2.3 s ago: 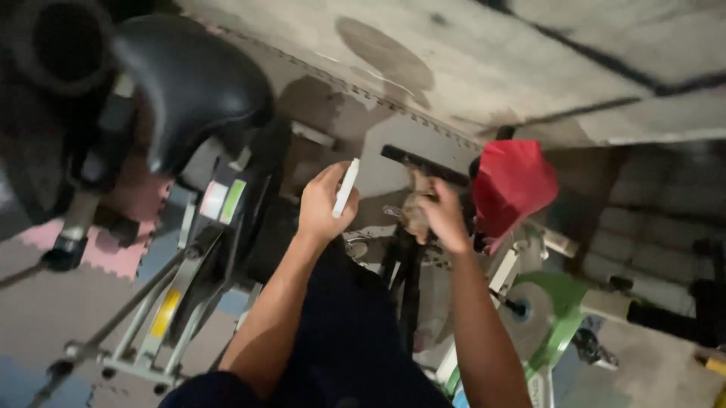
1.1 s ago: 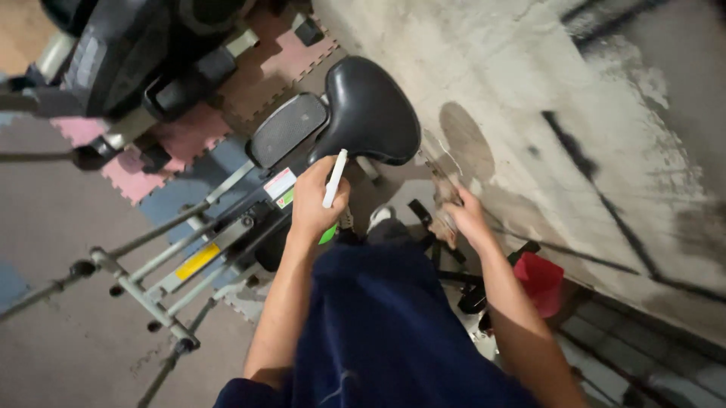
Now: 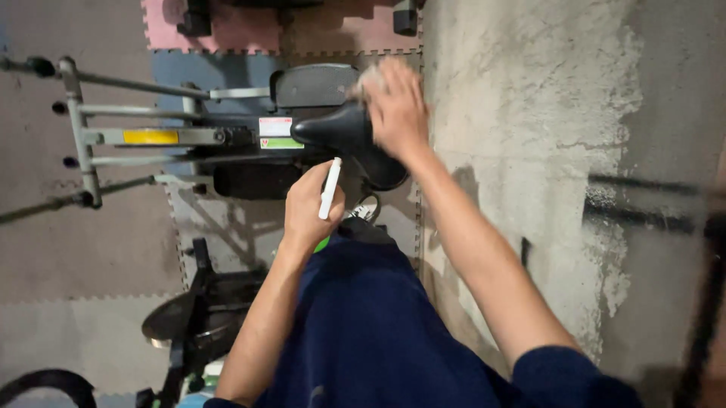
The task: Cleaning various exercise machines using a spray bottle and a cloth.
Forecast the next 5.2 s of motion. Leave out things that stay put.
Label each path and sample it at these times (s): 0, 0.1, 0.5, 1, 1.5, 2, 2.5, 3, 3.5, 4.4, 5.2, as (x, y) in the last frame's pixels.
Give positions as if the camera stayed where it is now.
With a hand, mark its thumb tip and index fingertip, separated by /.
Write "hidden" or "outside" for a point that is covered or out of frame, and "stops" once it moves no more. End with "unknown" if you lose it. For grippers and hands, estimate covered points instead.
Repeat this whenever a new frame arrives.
green spray bottle with white nozzle: (328, 202) (329, 209) (308, 215) (236, 211) (200, 195) (248, 193) (302, 207) (312, 204) (301, 210) (254, 202) (320, 195)
brownish cleaning cloth: (370, 84) (366, 68) (377, 159) (328, 92) (389, 85) (367, 127) (363, 75) (365, 146) (298, 129) (359, 149) (400, 86)
left hand: (335, 188)/(334, 161) (336, 195)/(334, 168) (314, 199)/(312, 173) (246, 197)/(247, 169) (208, 180)/(211, 151) (258, 179)/(257, 149) (308, 194)/(301, 165) (318, 193)/(310, 167) (308, 202)/(299, 174) (266, 192)/(271, 164) (325, 186)/(325, 157)
right hand: (372, 105)/(365, 86) (366, 81)/(361, 67) (379, 176)/(364, 155) (324, 102)/(331, 104) (372, 103)/(377, 79) (371, 152)/(359, 118) (370, 96)/(358, 79) (374, 172)/(354, 147) (315, 141)/(294, 123) (359, 177)/(349, 144) (398, 76)/(414, 62)

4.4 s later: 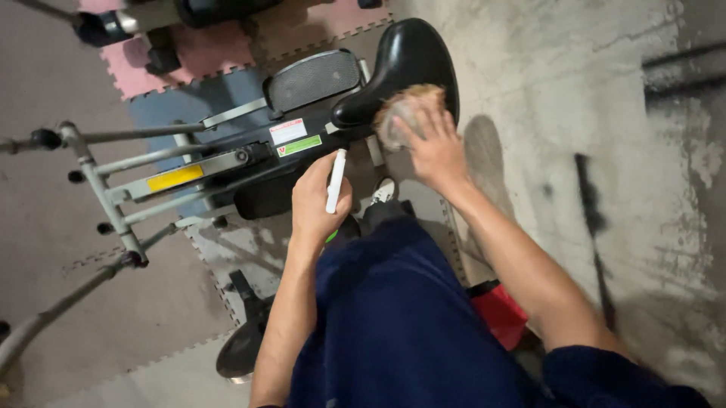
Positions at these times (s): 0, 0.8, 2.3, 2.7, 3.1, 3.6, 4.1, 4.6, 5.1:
green spray bottle with white nozzle: (335, 193) (393, 167) (351, 210) (343, 229) (341, 230) (327, 225) (326, 212) (329, 212) (326, 218)
brownish cleaning cloth: (406, 114) (420, 43) (410, 202) (325, 172) (337, 124) (287, 156) (323, 155) (299, 161) (289, 164)
left hand: (342, 179)/(340, 150) (395, 157)/(387, 128) (354, 204)/(340, 182) (339, 222)/(323, 209) (335, 224)/(322, 212) (325, 221)/(308, 213) (323, 208)/(308, 200) (327, 208)/(312, 200) (323, 211)/(309, 204)
right hand: (412, 143)/(396, 112) (419, 32)/(427, 15) (407, 179)/(398, 190) (341, 178)/(324, 170) (346, 136)/(331, 128) (298, 156)/(281, 156) (335, 159)/(319, 156) (311, 162)/(293, 163) (304, 166)/(285, 169)

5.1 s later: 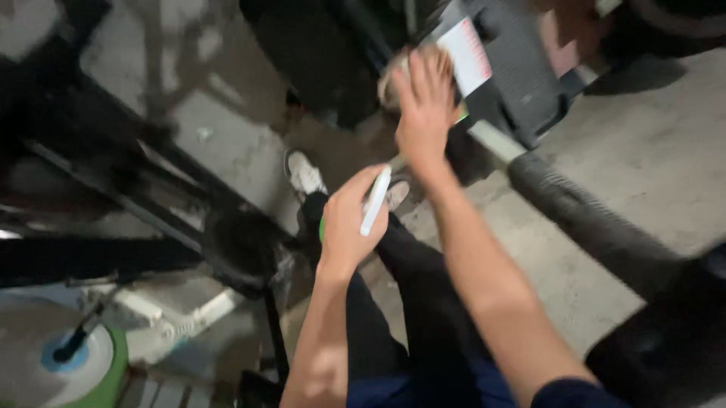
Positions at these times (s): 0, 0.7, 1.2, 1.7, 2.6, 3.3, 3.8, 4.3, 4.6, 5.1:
green spray bottle with white nozzle: (372, 209) outside outside hidden outside (481, 254) (447, 196) (457, 176) (460, 182) (458, 191)
brownish cleaning cloth: (411, 77) (549, 304) outside outside outside (389, 230) (382, 180) (480, 175) (468, 153) (477, 170)
left hand: (380, 197)/(383, 163) (562, 401)/(574, 334) outside unknown
right hand: (412, 105)/(402, 73) (580, 329)/(567, 273) outside outside outside (398, 237)/(402, 231) (391, 190)/(388, 185) (486, 165)/(491, 169) (470, 162)/(461, 150) (482, 165)/(484, 156)

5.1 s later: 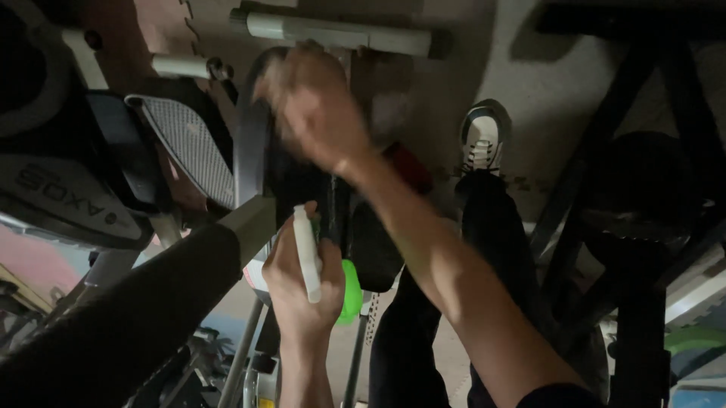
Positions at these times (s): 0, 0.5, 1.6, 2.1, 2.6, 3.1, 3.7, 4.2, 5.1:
green spray bottle with white nozzle: (321, 270) (310, 260) (327, 225) (324, 221) (318, 223) (318, 225) (319, 229) (318, 276) (319, 264)
brownish cleaning cloth: (289, 85) (281, 147) (348, 140) (339, 102) (354, 133) (349, 90) (332, 115) (343, 116) (336, 118)
left hand: (316, 242)/(306, 207) (311, 229)/(303, 210) (323, 197)/(317, 171) (320, 198)/(314, 170) (318, 202)/(311, 174) (317, 204)/(310, 177) (319, 209)/(312, 179) (318, 251)/(315, 218) (320, 240)/(318, 207)
right hand: (278, 106)/(270, 101) (282, 191)/(265, 169) (349, 119)/(340, 119) (344, 126)/(340, 95) (357, 135)/(361, 121) (353, 98)/(350, 74) (340, 119)/(337, 95) (343, 91)/(346, 79) (339, 114)/(338, 100)

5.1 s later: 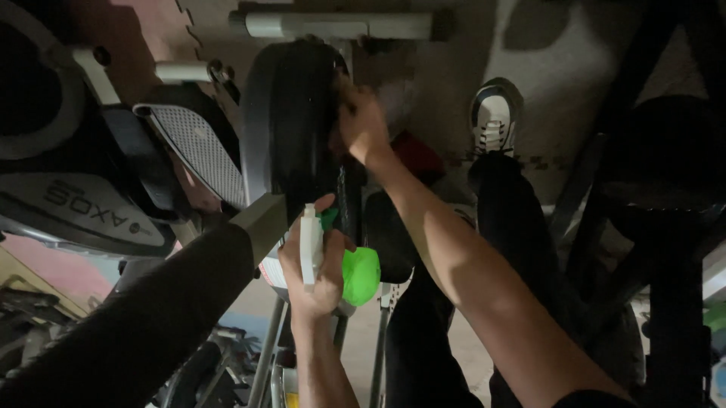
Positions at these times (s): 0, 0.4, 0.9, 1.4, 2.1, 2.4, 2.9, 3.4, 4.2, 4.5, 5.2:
green spray bottle with white nozzle: (334, 258) (352, 230) (402, 135) (406, 124) (408, 135) (404, 141) (387, 227) (367, 269) (342, 299) (334, 322) (340, 333)
brownish cleaning cloth: (341, 111) (345, 157) (392, 3) (400, 25) (401, 24) (420, 27) (358, 127) (346, 115) (341, 181) (337, 189) (334, 203)
left hand: (333, 233)/(328, 201) (358, 202)/(357, 171) (400, 108)/(397, 96) (408, 96)/(402, 83) (412, 113)/(404, 101) (406, 112)/(402, 104) (384, 196)/(377, 182) (362, 241)/(356, 225) (343, 268)/(335, 251) (337, 290)/(324, 271) (348, 301)/(337, 282)
right hand: (344, 107)/(341, 92) (360, 164)/(359, 165) (399, 20)/outside (410, 53)/(383, 38) (409, 46)/(387, 34) (424, 55)/(412, 39) (359, 129)/(350, 119) (374, 155)/(353, 110) (340, 194)/(338, 173) (333, 206)/(334, 180) (334, 220)/(333, 209)

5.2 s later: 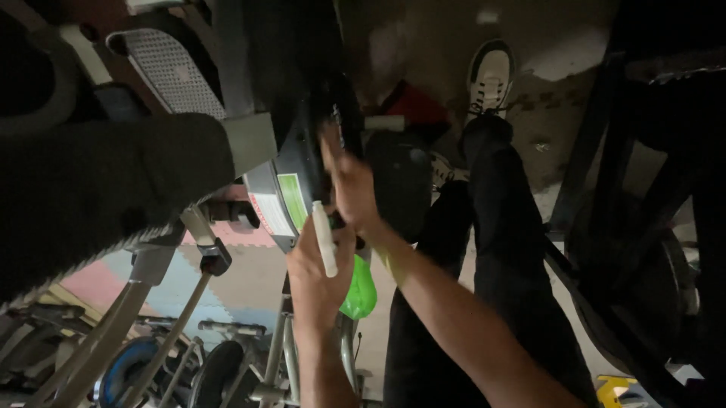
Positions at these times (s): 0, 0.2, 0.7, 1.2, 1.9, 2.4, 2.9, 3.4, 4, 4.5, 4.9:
green spray bottle with white nozzle: (340, 263) (333, 268) (308, 264) (366, 185) (367, 164) (364, 165) (369, 169) (371, 234) outside outside outside
brownish cleaning cloth: (329, 145) (297, 70) (287, 76) (344, 42) (352, 39) (361, 88) (366, 113) outside (330, 229) outside outside
left hand: (347, 226)/(333, 210) (332, 237)/(319, 214) (304, 231)/(293, 208) (371, 158)/(363, 141) (373, 141)/(365, 126) (374, 140)/(364, 126) (378, 143)/(367, 129) (379, 195)/(363, 169) outside outside outside
right hand: (331, 164)/(329, 153) (313, 113)/(306, 91) (311, 103)/(297, 81) (346, 52)/(344, 27) (357, 56)/(355, 26) (358, 86)/(360, 65) (354, 101)/(364, 79) outside (312, 248)/(322, 175) outside/(218, 396) outside

